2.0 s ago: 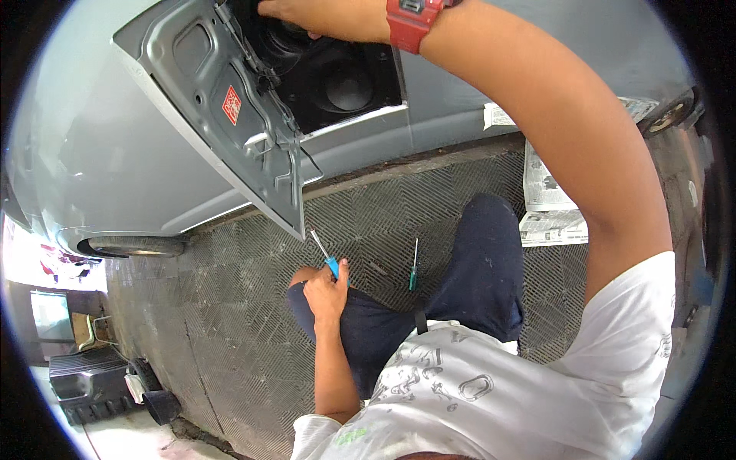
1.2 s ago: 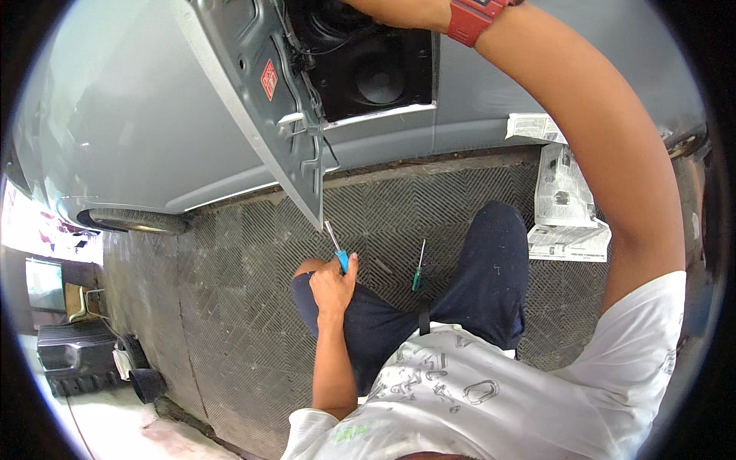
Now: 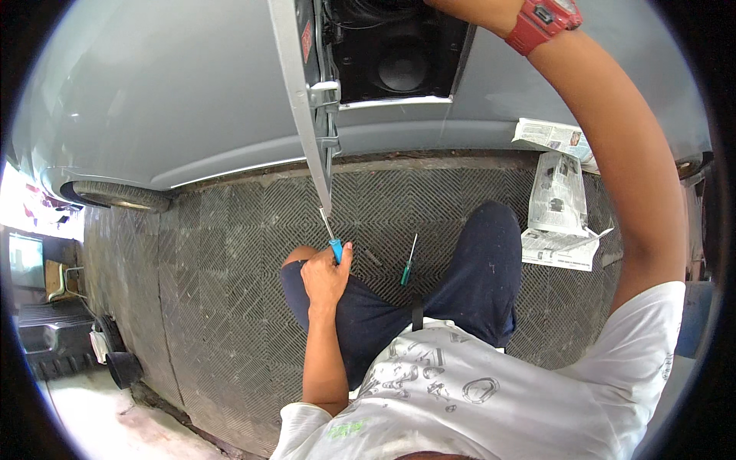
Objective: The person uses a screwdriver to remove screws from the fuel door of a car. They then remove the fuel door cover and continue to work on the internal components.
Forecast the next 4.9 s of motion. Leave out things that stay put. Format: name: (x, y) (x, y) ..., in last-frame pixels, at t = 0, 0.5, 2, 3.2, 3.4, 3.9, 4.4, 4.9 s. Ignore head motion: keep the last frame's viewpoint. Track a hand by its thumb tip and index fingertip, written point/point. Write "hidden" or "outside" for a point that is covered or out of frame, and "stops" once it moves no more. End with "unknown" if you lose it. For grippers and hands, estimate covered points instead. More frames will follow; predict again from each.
blue-handled screwdriver: (333, 240) (334, 239) (344, 239) (358, 143) (352, 136) stops
left hand: (349, 246)/(335, 265) (349, 244)/(334, 263) (359, 247)/(343, 264) (324, 245)/(315, 260) (317, 250)/(309, 265) (311, 257)/(305, 272) (308, 257)/(303, 271) (323, 177)/(307, 182)
right hand: outside outside (393, 203)/(394, 186) (346, 131)/(331, 118) (343, 122)/(327, 102) (351, 120)/(333, 98) (347, 118)/(332, 98) (337, 115)/(326, 102)

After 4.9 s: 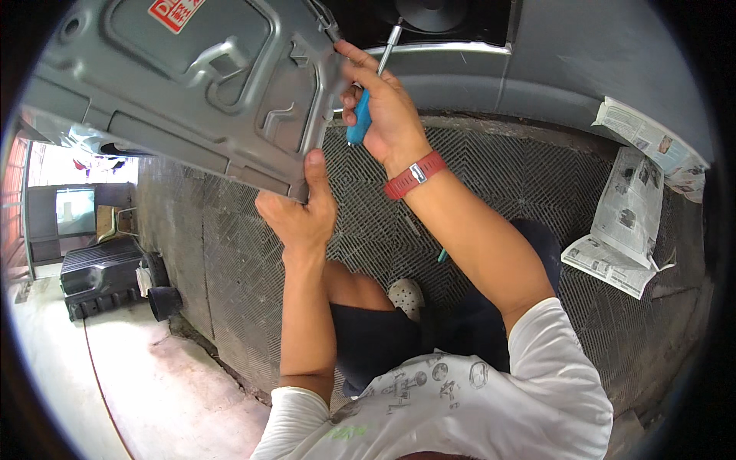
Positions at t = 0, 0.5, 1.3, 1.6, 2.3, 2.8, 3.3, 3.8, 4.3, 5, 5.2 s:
blue-handled screwdriver: (370, 89) (368, 92) (371, 97) (371, 99) (347, 24) (348, 13) (358, 26) (328, 26) (353, 44) (359, 21) (357, 16)
gray fuel door with red diesel sticker: (178, 52) (176, 44) (173, 45) (169, 43) (197, 28) (220, 20) (192, 36) (164, 57) (163, 64) (191, 52) (201, 48)
left hand: (319, 150)/(305, 152) (309, 150)/(300, 146) (308, 151)/(307, 156) (309, 154)/(306, 154) (319, 152)/(317, 159) (326, 151)/(320, 163) (315, 152)/(314, 158) (303, 157)/(300, 162) (302, 158)/(294, 154) (309, 154)/(310, 160) (310, 153)/(312, 158)
right hand: (348, 66)/(338, 49) (346, 70)/(333, 48) (344, 79)/(337, 51) (341, 86)/(339, 53) (324, 13)/(332, 12) (321, 11)/(331, 9) (316, 23)/outside (290, 29)/outside (315, 48)/(305, 3) (306, 26)/outside (301, 23)/outside

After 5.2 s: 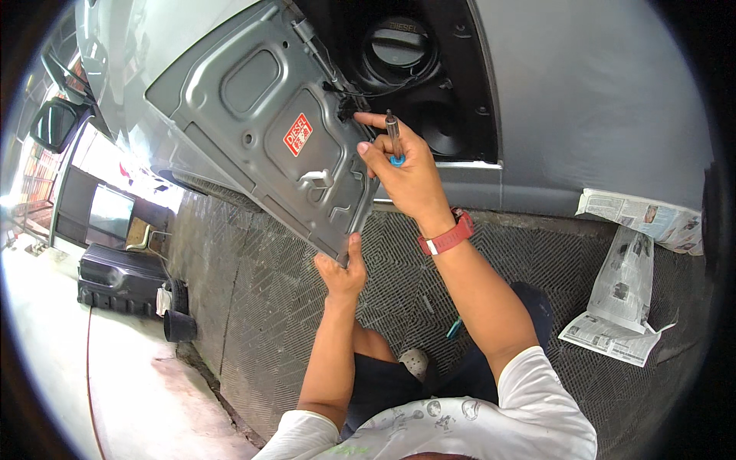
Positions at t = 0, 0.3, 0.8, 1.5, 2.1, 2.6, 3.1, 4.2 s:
blue-handled screwdriver: (396, 147) (398, 144) (411, 139) (436, 221) (452, 232) (457, 238) (479, 302) (481, 271)
gray fuel door with red diesel sticker: (284, 136) (289, 136) (290, 135) (283, 137) (287, 134) (297, 133) (320, 131) (320, 131)
small black screw: hidden hidden hidden hidden hidden hidden (437, 293) (453, 287)
left hand: (354, 234)/(354, 237) (356, 235)/(356, 240) (357, 233)/(357, 241) (355, 235)/(354, 240) (356, 232)/(356, 240) (360, 240)/(369, 240) (434, 284)/(442, 268) (450, 255)/(466, 259)
right hand: (360, 149)/(358, 120) (356, 143)/(352, 115) (365, 137)/(360, 115) (412, 218)/(407, 204) (433, 229)/(430, 220) (441, 240)/(445, 238) (474, 298)/(479, 275) (465, 281)/(467, 267)

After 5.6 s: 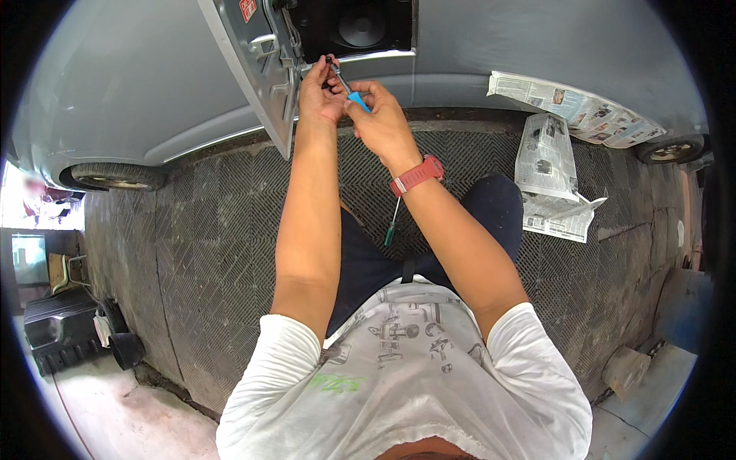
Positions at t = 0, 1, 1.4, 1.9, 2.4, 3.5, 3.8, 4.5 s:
blue-handled screwdriver: (352, 94) (356, 93) (353, 92) (348, 92) (340, 93) (340, 96) (333, 103) (331, 98)
left hand: (322, 56)/(329, 57) (324, 57)/(329, 58) (326, 56)/(333, 56) (328, 51)/(331, 64) (323, 81)/(344, 83) (327, 70)/(341, 72) (324, 73)/(339, 74) (320, 71)/(336, 71)
right hand: (349, 106)/(352, 93) (353, 102)/(357, 88) (352, 103)/(358, 87) (343, 97)/(351, 86) (346, 80)/(339, 93) (338, 96)/(338, 105) (339, 89)/(329, 100) (337, 88)/(328, 99)

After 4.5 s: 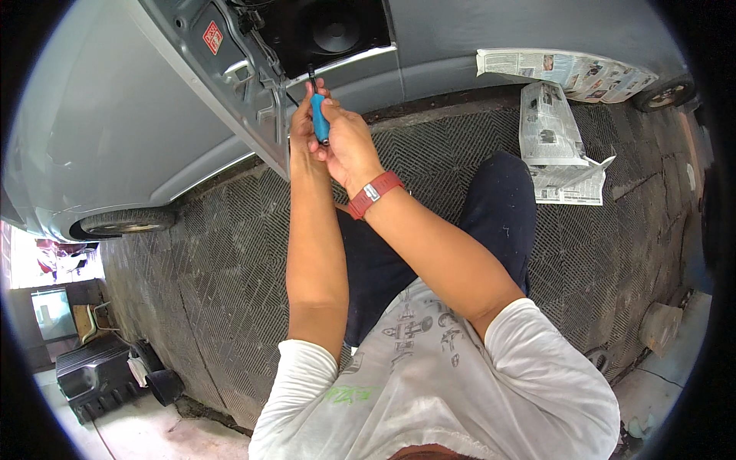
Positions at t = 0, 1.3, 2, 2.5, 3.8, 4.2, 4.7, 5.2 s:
blue-handled screwdriver: (319, 109) (324, 103) (319, 102) (322, 102) (316, 112) (314, 115) (312, 125) (337, 145)
left hand: (301, 85)/(318, 81) (306, 84)/(322, 81) (304, 84)/(318, 82) (305, 85)/(318, 83) (296, 121)/(310, 119) (296, 217)/(309, 211) (245, 223)/(278, 228) (259, 59)/(255, 53)
right hand: (321, 100)/(315, 112) (313, 120)/(332, 105) (312, 113)/(330, 106) (314, 119)/(334, 108) (314, 104)/(311, 107) (314, 95)/(296, 104) (303, 100)/(292, 108) (325, 125)/(316, 131)

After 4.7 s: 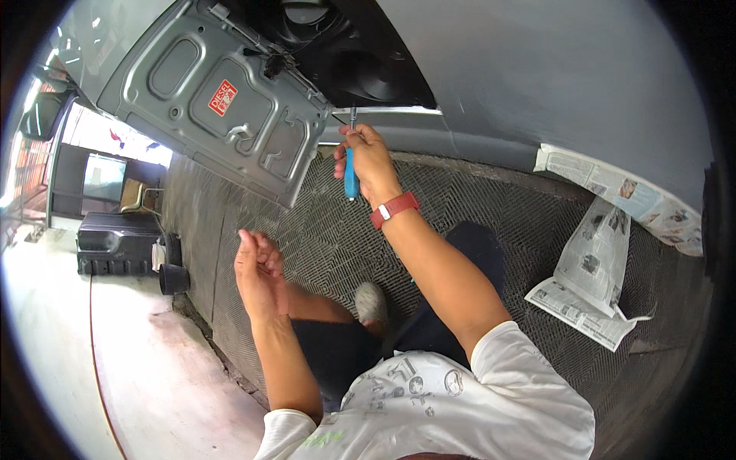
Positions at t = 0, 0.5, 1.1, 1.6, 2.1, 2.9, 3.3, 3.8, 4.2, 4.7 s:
blue-handled screwdriver: (350, 156) (370, 180) (396, 232) (400, 220) (415, 212) (416, 198) (413, 183) (381, 172) (364, 169) (363, 165)
small black screw: hidden hidden hidden (358, 228) (403, 219) (401, 207) (386, 214) (360, 157) (342, 115) (344, 118)
left hand: (238, 234)/(261, 245) (290, 100)/(301, 83) (290, 74)/(292, 70) (346, 215)/(359, 201) (399, 203)/(414, 187) (405, 188)/(414, 178) (387, 193)/(395, 193) (351, 159)/(362, 148) (330, 114)/(341, 108) (333, 115)/(344, 108)
right hand: (349, 131)/(339, 132) (366, 159)/(357, 160) (390, 212)/(383, 216) (394, 209)/(396, 195) (401, 216)/(410, 208) (405, 201)/(410, 192) (394, 197)/(400, 190) (378, 190)/(376, 164) (368, 185)/(367, 167) (366, 181)/(364, 164)

